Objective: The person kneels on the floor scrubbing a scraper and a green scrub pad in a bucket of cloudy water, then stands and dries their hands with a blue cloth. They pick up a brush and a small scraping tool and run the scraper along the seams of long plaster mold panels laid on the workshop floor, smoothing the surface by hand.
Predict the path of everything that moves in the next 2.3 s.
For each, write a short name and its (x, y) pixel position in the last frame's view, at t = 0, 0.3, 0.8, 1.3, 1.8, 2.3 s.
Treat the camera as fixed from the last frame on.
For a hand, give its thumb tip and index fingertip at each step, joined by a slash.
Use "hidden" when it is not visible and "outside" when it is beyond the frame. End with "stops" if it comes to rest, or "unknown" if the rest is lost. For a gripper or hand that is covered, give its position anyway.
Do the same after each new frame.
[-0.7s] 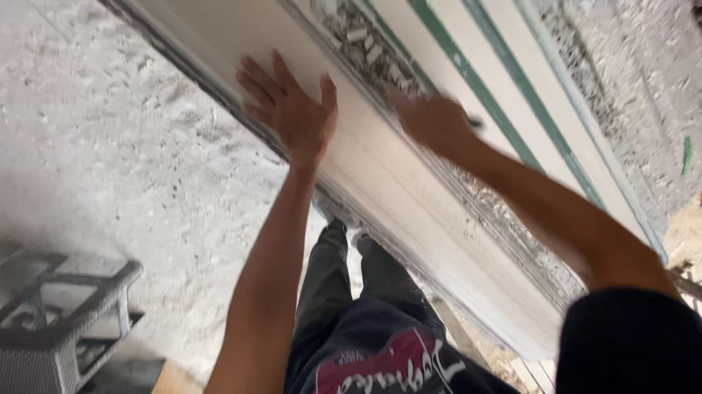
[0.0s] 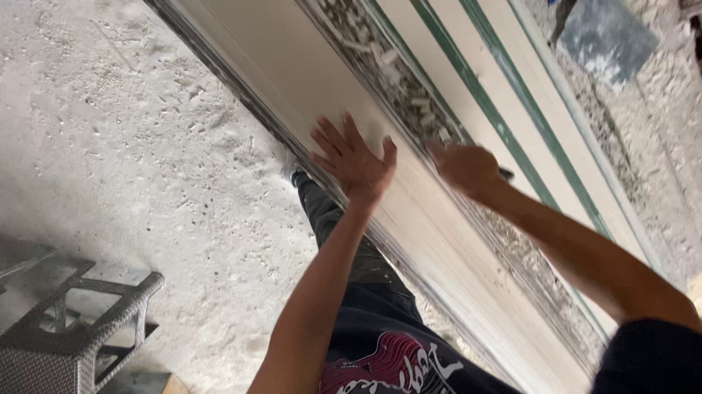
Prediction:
small scraper with black handle: (474, 159) outside (424, 97) outside outside outside
left hand: (389, 139)/(344, 115) (397, 153)/(354, 125) outside outside outside outside
right hand: (432, 144)/(424, 130) (338, 13)/outside (379, 88)/(370, 66) outside outside outside

